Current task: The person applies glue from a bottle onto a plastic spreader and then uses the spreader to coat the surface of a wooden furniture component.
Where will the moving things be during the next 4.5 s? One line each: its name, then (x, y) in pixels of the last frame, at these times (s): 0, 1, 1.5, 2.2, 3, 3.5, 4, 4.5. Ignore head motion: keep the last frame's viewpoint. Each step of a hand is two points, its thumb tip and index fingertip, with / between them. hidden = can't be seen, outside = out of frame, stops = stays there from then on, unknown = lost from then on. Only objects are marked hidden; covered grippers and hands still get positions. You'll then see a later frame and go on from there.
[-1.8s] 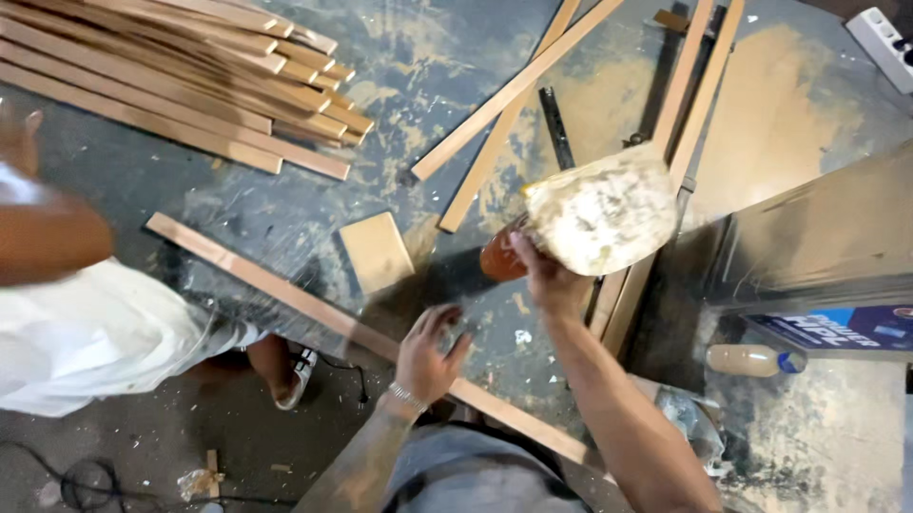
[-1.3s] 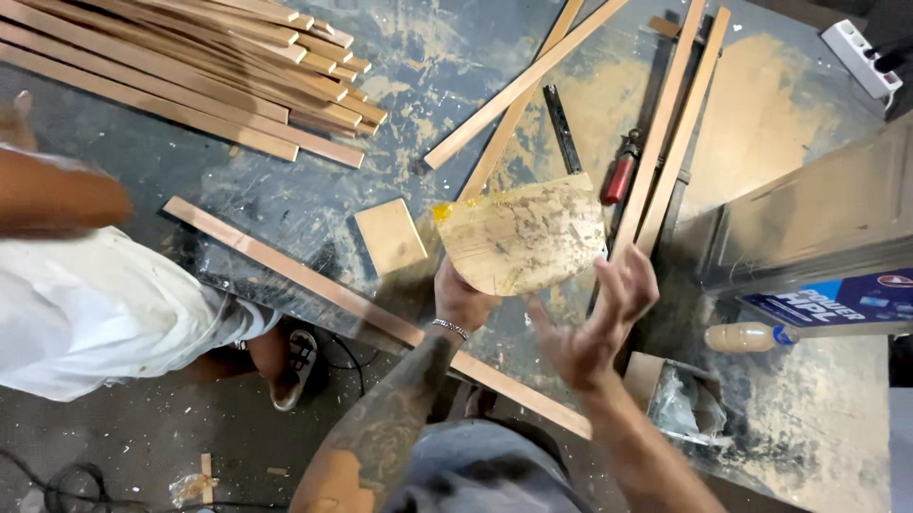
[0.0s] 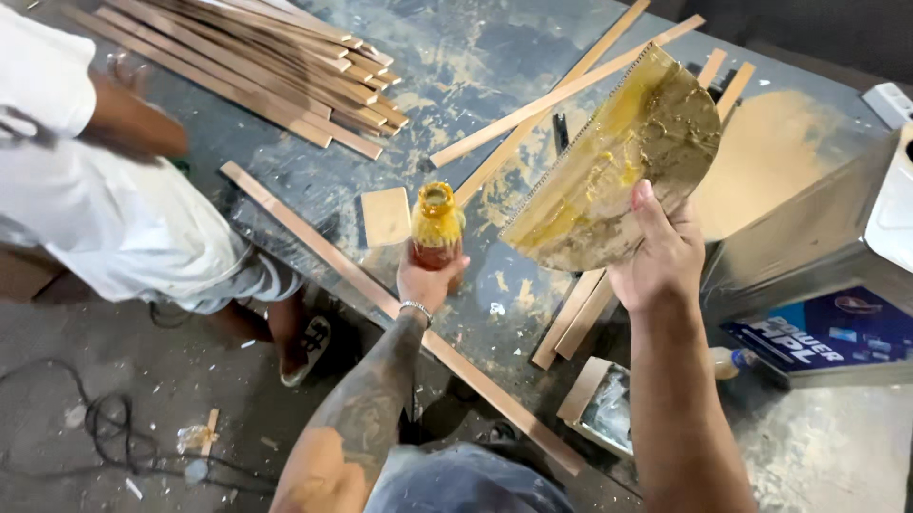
plastic bottle of amber glue: (435, 228) outside outside outside outside outside outside hidden
glue-stained notched spreader: (621, 168) (327, 289) (117, 353) outside outside outside outside outside
left hand: (472, 266)/(428, 236) outside outside outside outside outside outside unknown
right hand: (642, 177)/(649, 150) (354, 308)/(345, 283) (136, 372)/(122, 347) outside outside outside outside outside

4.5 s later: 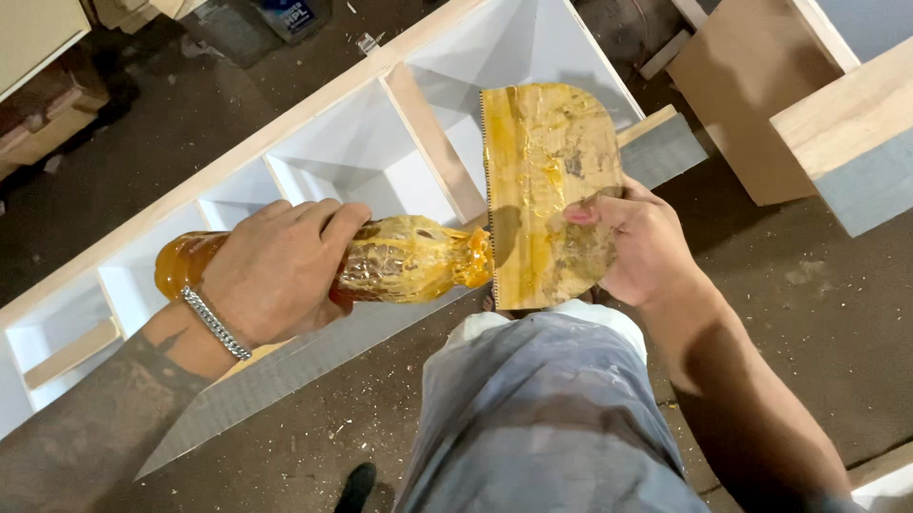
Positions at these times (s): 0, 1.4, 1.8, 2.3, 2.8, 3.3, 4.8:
plastic bottle of amber glue: (342, 261) (377, 202) (388, 172) (455, 153) (522, 203) (489, 212) (569, 172)
glue-stained notched spreader: (549, 195) (562, 195) (576, 205) (623, 239) (614, 249) (789, 133) (697, 107)
left hand: (344, 310)/(361, 226) (355, 255)/(382, 169) (367, 218)/(386, 132) (435, 210)/(426, 129) (540, 242)/(512, 196) (526, 213)/(481, 212) (626, 170)/(592, 167)
right hand: (587, 224)/(583, 184) (591, 215)/(603, 196) (604, 224)/(614, 198) (643, 248)/(642, 183) (644, 266)/(655, 182) (804, 153)/(737, 123) (734, 115)/(689, 125)

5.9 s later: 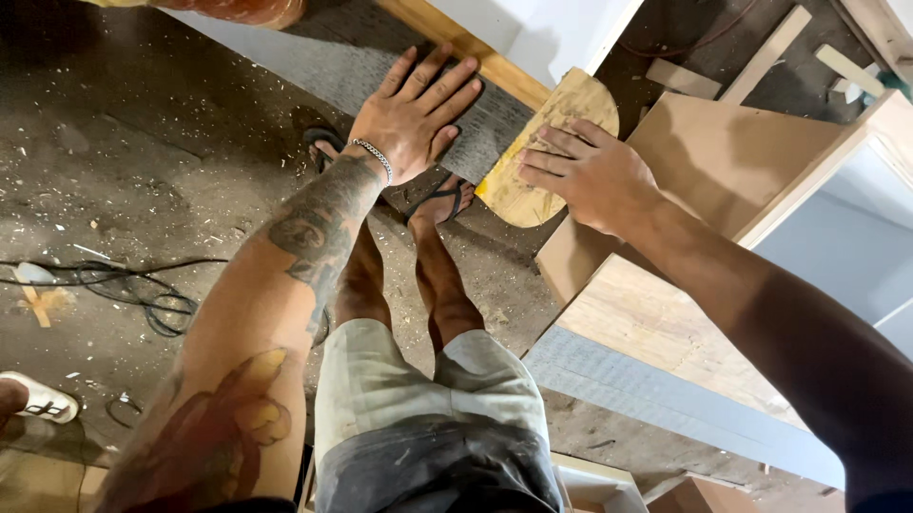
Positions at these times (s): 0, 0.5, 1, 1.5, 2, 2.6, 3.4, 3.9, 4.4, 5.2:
glue-stained notched spreader: (549, 150) (582, 175) (639, 200) (605, 165) (585, 167) (601, 209) (526, 156) (520, 150) (522, 152) (509, 177)
left hand: (458, 131)/(481, 79) (458, 130)/(482, 82) (462, 134)/(483, 78) (456, 129)/(480, 82) (457, 131)/(477, 83) (458, 132)/(483, 83) (433, 131)/(441, 66) stops
right hand: (565, 190)/(517, 172) (593, 209)/(553, 199) (641, 225)/(611, 211) (609, 218)/(570, 177) (590, 212)/(553, 190) (617, 232)/(572, 209) (497, 200)/(519, 134) (494, 188)/(514, 124) (490, 197)/(513, 127) (482, 206)/(495, 152)

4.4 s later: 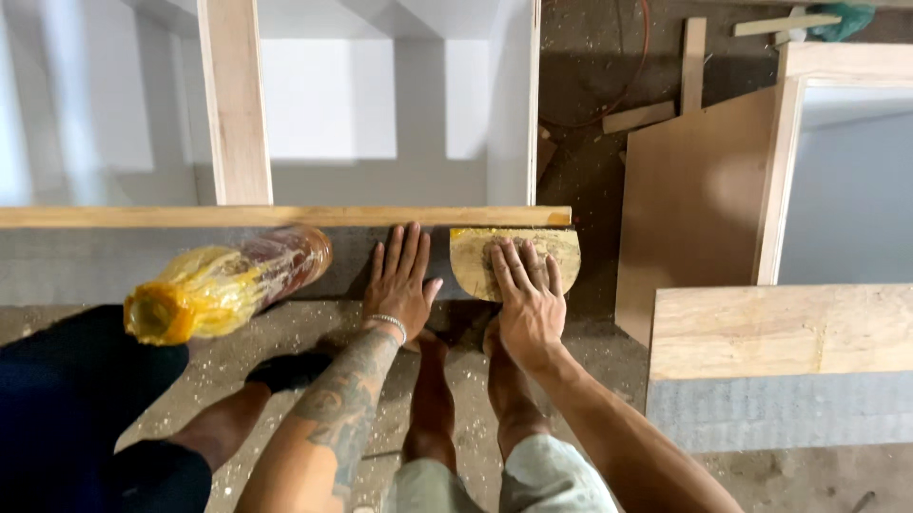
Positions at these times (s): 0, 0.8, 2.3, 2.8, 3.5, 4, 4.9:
plastic bottle of amber glue: (231, 282) (231, 282) (231, 282) (231, 282) (231, 282) (231, 282) (172, 290)
glue-stained notched spreader: (515, 262) (514, 285) (463, 263) (473, 265) (475, 312) (464, 335) (428, 293)
left hand: (441, 284)/(427, 239) (439, 283)/(426, 241) (400, 288)/(390, 245) (405, 286)/(393, 245) (405, 288)/(391, 246) (400, 296)/(388, 255) (181, 299)/(209, 257)
right hand: (512, 306)/(496, 250) (506, 318)/(494, 273) (468, 303)/(445, 251) (478, 300)/(455, 251) (481, 341)/(459, 300) (482, 377)/(469, 350) (421, 330)/(426, 301)

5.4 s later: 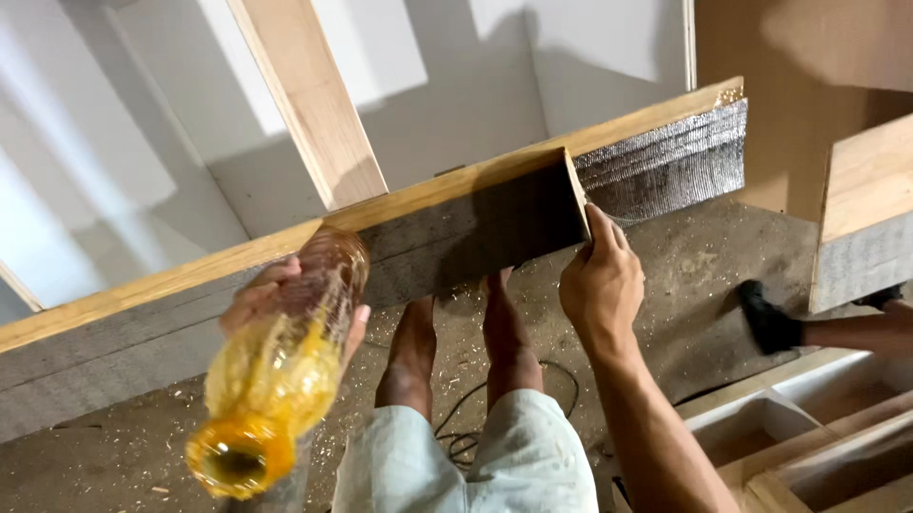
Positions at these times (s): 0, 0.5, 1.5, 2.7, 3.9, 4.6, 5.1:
plastic bottle of amber glue: (285, 353) (290, 364) (282, 365) (274, 356) (274, 356) outside outside
glue-stained notched spreader: (575, 195) (584, 195) (581, 290) (558, 215) (570, 282) (711, 412) outside
left hand: (367, 308)/(294, 276) (373, 312)/(286, 276) (365, 313)/(275, 271) (464, 254)/(446, 208) (445, 320)/(438, 299) (207, 492)/(241, 455) unknown
right hand: (591, 248)/(585, 205) (598, 250)/(591, 210) (610, 305)/(571, 282) (569, 237)/(538, 206) (595, 324)/(582, 315) (744, 453)/(724, 404) outside

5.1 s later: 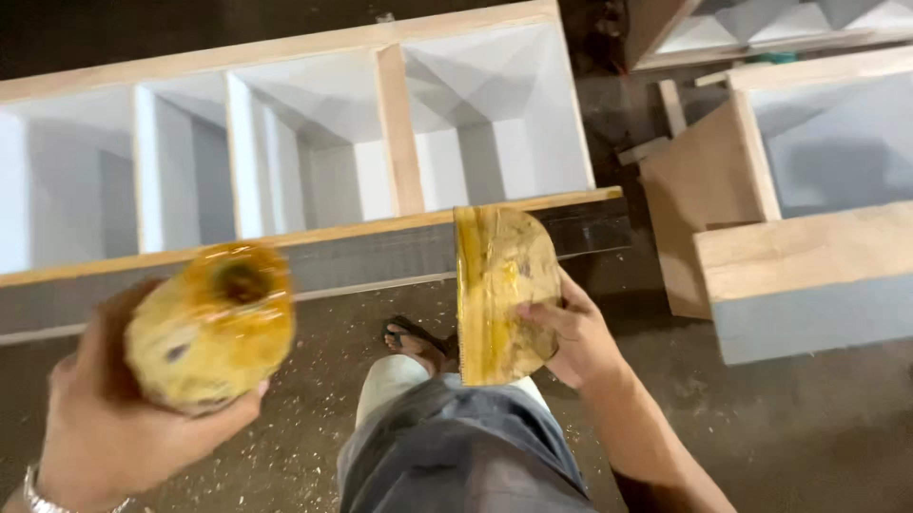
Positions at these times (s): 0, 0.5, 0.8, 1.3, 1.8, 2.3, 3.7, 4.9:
plastic bottle of amber glue: (207, 335) (154, 445) (86, 455) (49, 444) (74, 420) (66, 340) (210, 260) (101, 308)
glue-stained notched spreader: (505, 295) (430, 302) (394, 293) (385, 292) (376, 308) (378, 340) (258, 281) (304, 305)
left hand: (253, 391)/(154, 308) (180, 509)/(184, 363) outside/(139, 371) outside/(122, 364) (119, 498)/(135, 334) (107, 415)/(86, 260) (225, 298)/(170, 242) (135, 298)/(78, 301)
right hand: (521, 313)/(516, 270) (461, 314)/(462, 235) (422, 309)/(424, 230) (418, 315)/(408, 284) (399, 326)/(402, 239) (406, 351)/(394, 267) (263, 269)/(249, 211) (308, 306)/(305, 263)

